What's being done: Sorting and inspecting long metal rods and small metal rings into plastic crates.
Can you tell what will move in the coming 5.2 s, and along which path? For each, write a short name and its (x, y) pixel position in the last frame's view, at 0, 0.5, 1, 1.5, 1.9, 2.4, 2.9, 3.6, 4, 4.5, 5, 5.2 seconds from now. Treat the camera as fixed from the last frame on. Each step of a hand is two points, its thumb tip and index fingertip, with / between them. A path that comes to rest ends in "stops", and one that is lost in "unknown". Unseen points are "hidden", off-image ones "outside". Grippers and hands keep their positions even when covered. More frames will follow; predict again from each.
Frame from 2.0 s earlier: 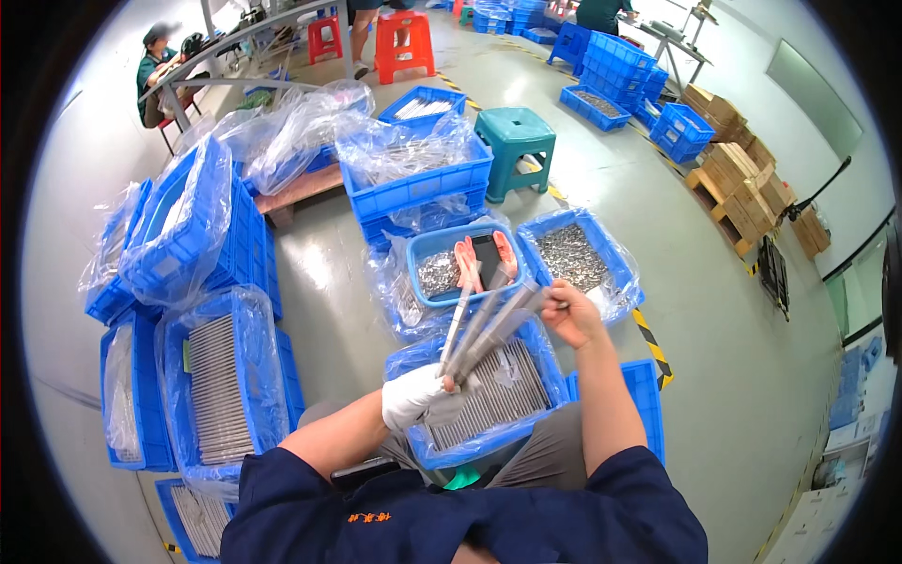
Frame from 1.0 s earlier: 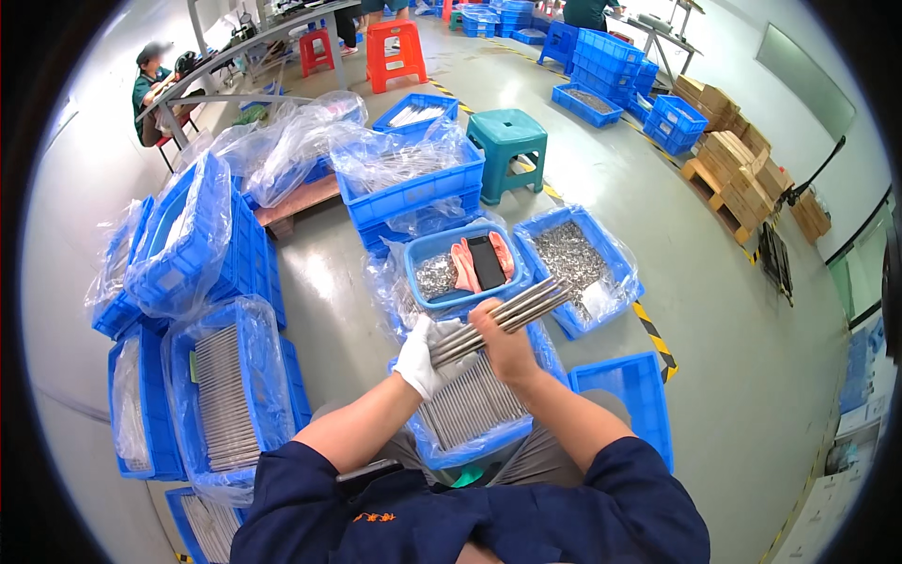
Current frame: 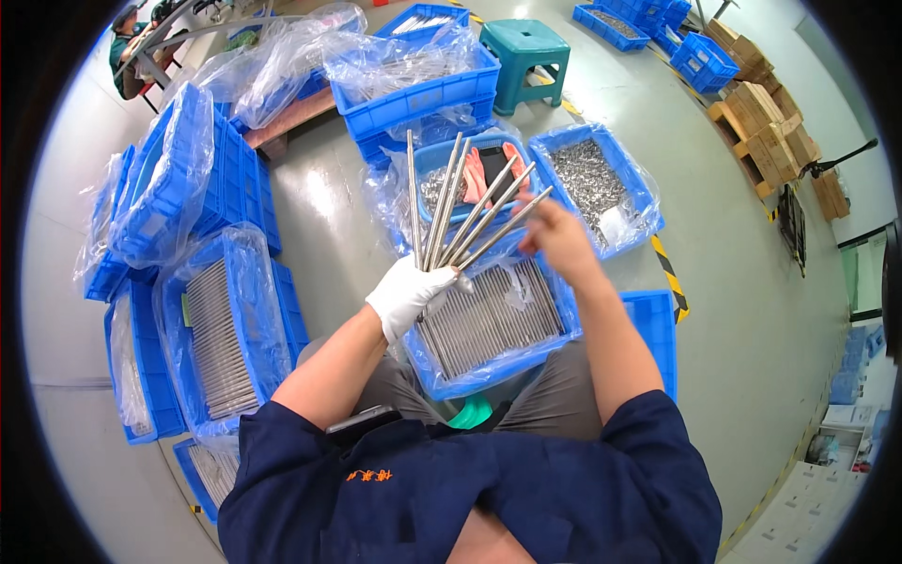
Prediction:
bundle of metal rods: (451, 228) (450, 235) (448, 234) (453, 235) (450, 240) (443, 239) (445, 236) (442, 249) (453, 260) (460, 239) (496, 271) (527, 258)
small metal ring: (536, 210) (542, 201) (580, 185) (530, 197) (503, 227) (496, 221) (494, 212) (472, 204) (492, 220) (508, 215) (520, 248) (519, 247)
left hand: (459, 269)/(461, 272) (463, 272)/(467, 267) (455, 273)/(456, 275) (457, 268)/(459, 271) (458, 267)/(459, 272) (450, 263)/(451, 267) (456, 269)/(455, 281) (457, 278)/(472, 276) (465, 290)/(477, 290) (474, 273)/(471, 273) (498, 315)/(494, 310) (470, 286)/(477, 285)
right hand: (533, 223)/(519, 203) (538, 204)/(531, 183) (576, 193)/(567, 174) (536, 206)/(530, 185) (505, 231)/(499, 205) (506, 245)/(493, 205) (524, 213)/(515, 202) (480, 237)/(472, 241) (468, 251)/(454, 256) (505, 233)/(493, 222) (497, 235)/(490, 241) (535, 209)/(537, 226)

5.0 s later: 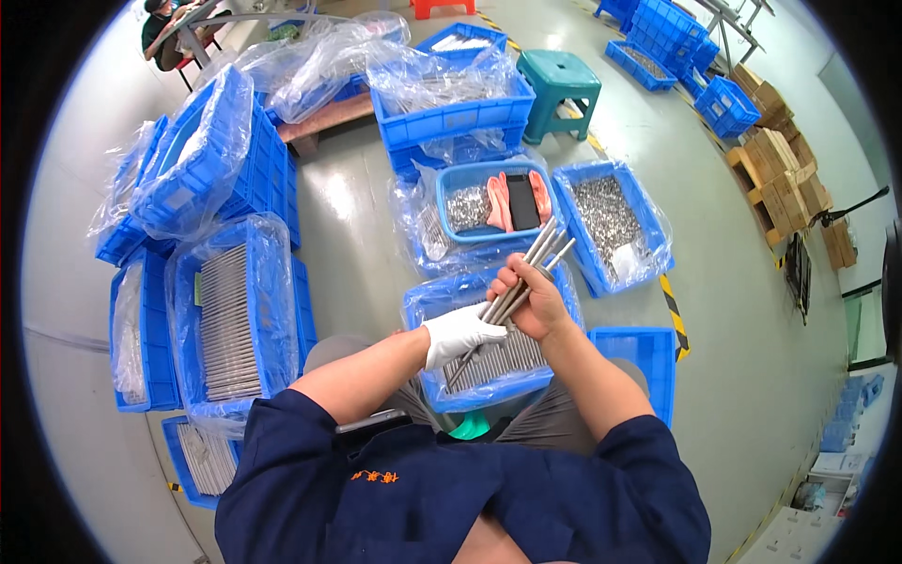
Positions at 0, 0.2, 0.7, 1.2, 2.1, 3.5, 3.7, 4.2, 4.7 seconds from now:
bundle of metal rods: (516, 290) (546, 283) (537, 292) (512, 286) (494, 271) (506, 385) (504, 356) (476, 335) (463, 311)
small metal ring: (541, 272) (540, 271) (539, 267) (537, 263) (521, 264) (547, 387) (557, 356) (611, 357) (475, 323)
long metal rod: hidden hidden hidden hidden hidden (529, 408) (546, 364) (585, 375) (496, 332)
long metal rod: hidden (488, 297) (445, 268) (408, 269) hidden hidden hidden hidden hidden
left hand: (513, 333)/(509, 328) (489, 301)/(496, 302) (450, 274)/(457, 275) (440, 261)/(459, 269) (495, 310)/(504, 304) (517, 413)/(512, 423) (517, 386)/(514, 396) (491, 370)/(508, 354) (497, 348)/(494, 304)
right hand: (521, 257)/(513, 262) (558, 237)/(559, 254) (541, 246)/(537, 260) (512, 246)/(505, 264) (503, 248)/(493, 258) (550, 392)/(544, 368) (533, 380)/(523, 356) (590, 372)/(575, 347) (516, 349)/(520, 329)

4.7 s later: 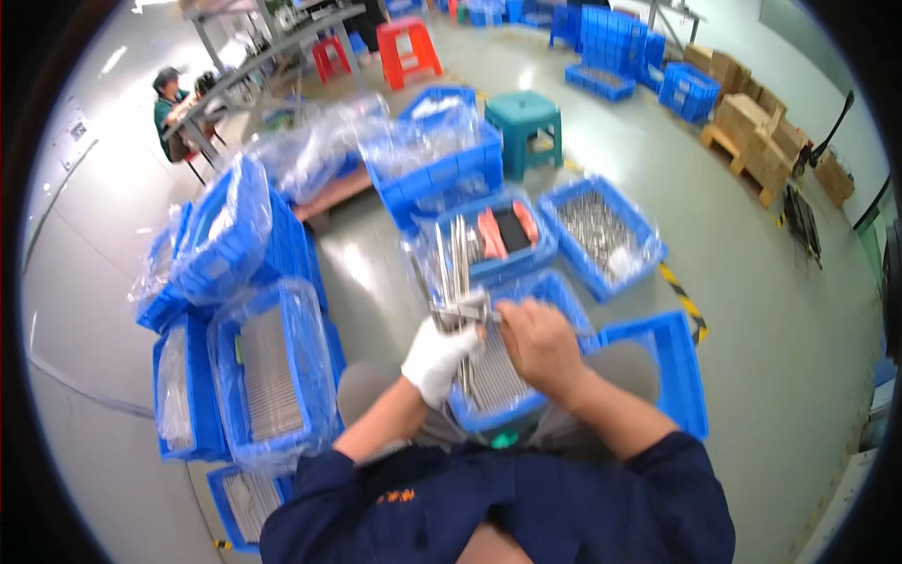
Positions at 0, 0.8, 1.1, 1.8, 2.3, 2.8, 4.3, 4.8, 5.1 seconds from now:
bundle of metal rods: (457, 303) (455, 310) (458, 306) (363, 278) (383, 302) (402, 318) (417, 252) (402, 247) (401, 256)
small metal ring: (468, 312) (469, 339) (469, 323) (352, 294) (372, 314) (394, 329) hidden hidden hidden
long metal rod: (486, 316) (480, 351) (481, 328) (524, 332) (528, 332) (525, 243) (210, 201) hidden hidden
left hand: (487, 325)/(483, 296) (479, 353)/(482, 330) (491, 329)/(488, 311) (379, 294)/(383, 280) (404, 313)/(405, 302) (427, 326)/(428, 318) (433, 267)/(438, 262) (416, 258)/(423, 255) (418, 257)/(423, 253)
right hand: (507, 327)/(505, 309) (475, 355)/(488, 363) (487, 336)/(496, 336) (513, 325)/(506, 334) (538, 359)/(534, 344) (570, 290)/(554, 273) (220, 200)/(221, 201) (218, 198)/(216, 185) (361, 218)/(359, 218)

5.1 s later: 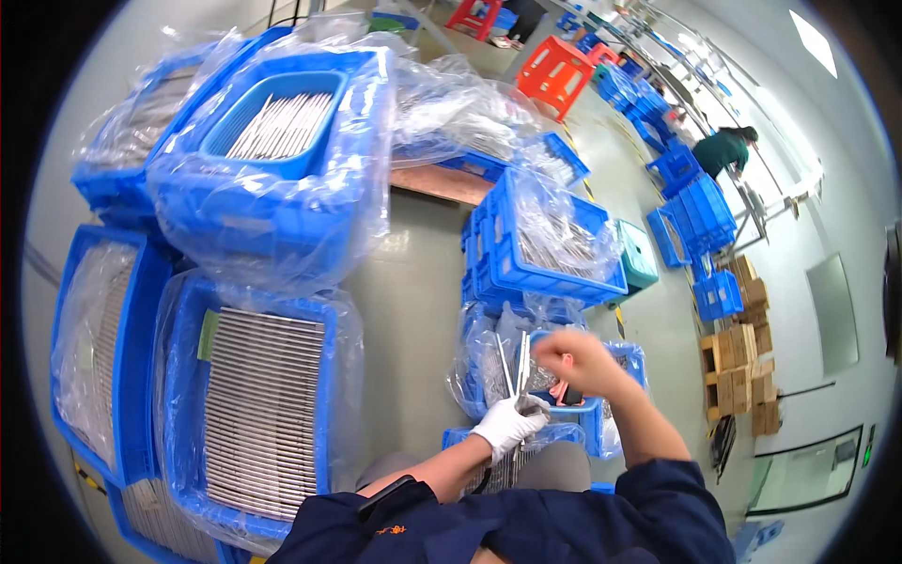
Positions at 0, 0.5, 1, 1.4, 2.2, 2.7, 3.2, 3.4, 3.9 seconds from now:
bundle of metal rods: (516, 395) (567, 441) (614, 507) (606, 536) (567, 541) (588, 514) (610, 504) (616, 474) (601, 457)
small metal ring: hidden (575, 451) (633, 508) hidden hidden hidden hidden (643, 470) (599, 454)
left hand: (545, 419)/(545, 413) (584, 466)/(581, 458) (611, 532)/(625, 492) (597, 563)/(622, 521) (571, 558)/(571, 559) (554, 517)/(565, 521) (600, 531)/(589, 534) (611, 495)/(596, 496) (596, 484)/(590, 474)
right hand: (539, 362)/(533, 355) (587, 474)/(584, 462) (630, 509)/(635, 501) (642, 524)/(608, 500) (565, 529)/(554, 526) (601, 499)/(599, 498) (612, 497)/(606, 493) (661, 455)/(646, 450) (599, 461)/(595, 447)

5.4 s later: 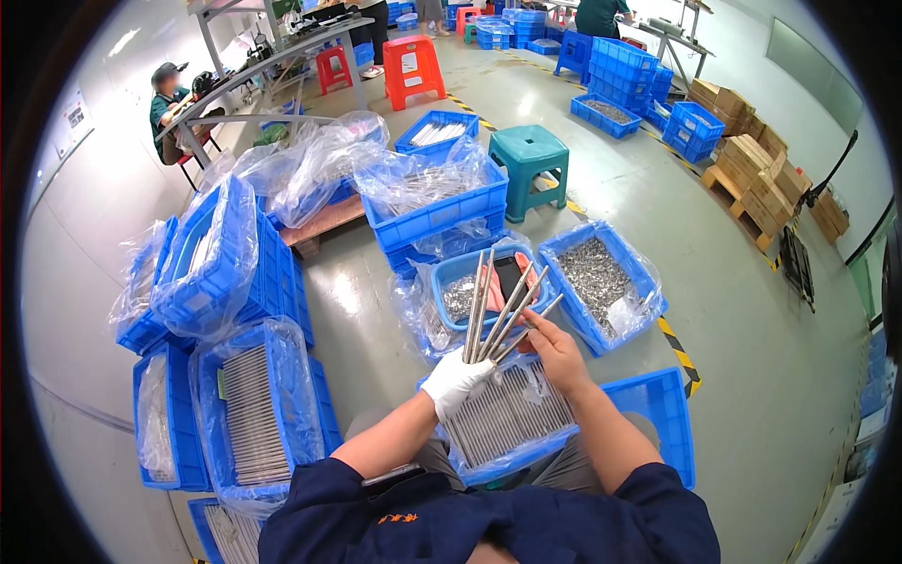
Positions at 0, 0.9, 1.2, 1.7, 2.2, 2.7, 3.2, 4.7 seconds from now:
bundle of metal rods: (489, 330) (485, 340) (479, 338) (485, 338) (480, 335) (496, 343) (498, 341) (446, 325)
small metal ring: (528, 321) (583, 308) (564, 320) (537, 336) (532, 320) (530, 318) (577, 308) (460, 339)
long metal rod: hidden hidden hidden hidden hidden (497, 380) (567, 317) (494, 399)
left hand: (496, 362)/(497, 358) (487, 356)/(483, 360) (485, 359)/(482, 362) (487, 361)/(482, 364) (488, 352)/(487, 358) (500, 361)/(506, 361) (504, 373)/(501, 364) (478, 341)/(479, 344)
right hand: (533, 333)/(527, 309) (580, 317)/(571, 298) (562, 331)/(554, 311) (535, 348)/(529, 330) (558, 321)/(555, 299) (537, 328)/(527, 329) (573, 308)/(562, 309) (481, 378)/(486, 404)

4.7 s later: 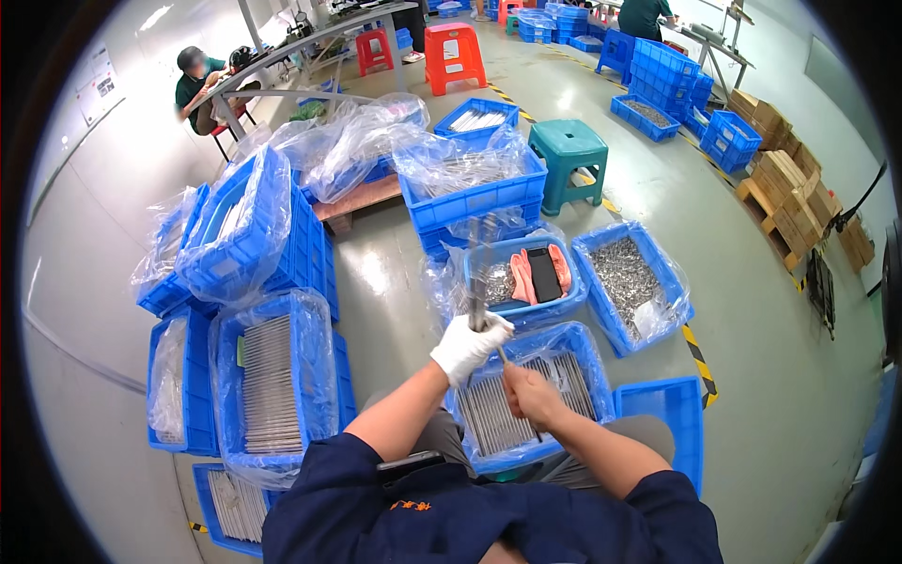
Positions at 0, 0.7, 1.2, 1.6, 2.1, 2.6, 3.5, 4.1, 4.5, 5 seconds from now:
bundle of metal rods: (476, 307) (363, 297) (365, 321) (337, 298) (324, 302) (399, 299) (575, 337) (557, 330) (544, 322) (539, 317)
small metal ring: (489, 323) hidden hidden hidden hidden (428, 318) (639, 296) (622, 297) (602, 302) (574, 311)
long metal rod: (517, 388) (500, 326) (256, 172) (233, 198) hidden hidden hidden hidden hidden hidden
left hand: (507, 327)/(508, 330) (404, 315)/(412, 312) (386, 339)/(395, 333) (351, 301)/(354, 295) (337, 307)/(345, 304) (415, 310)/(440, 321) (571, 358)/(573, 378) (554, 355)/(563, 362) (541, 351)/(549, 361) (538, 338)/(546, 355)
right hand: (506, 365)/(508, 392) (523, 337)/(517, 333) (286, 180)/(282, 186) (242, 190)/(244, 191) (246, 206)/(247, 197) (439, 343)/(423, 320) (643, 295)/(635, 282) (627, 294)/(618, 281) (603, 303)/(597, 286) (576, 321)/(567, 297)

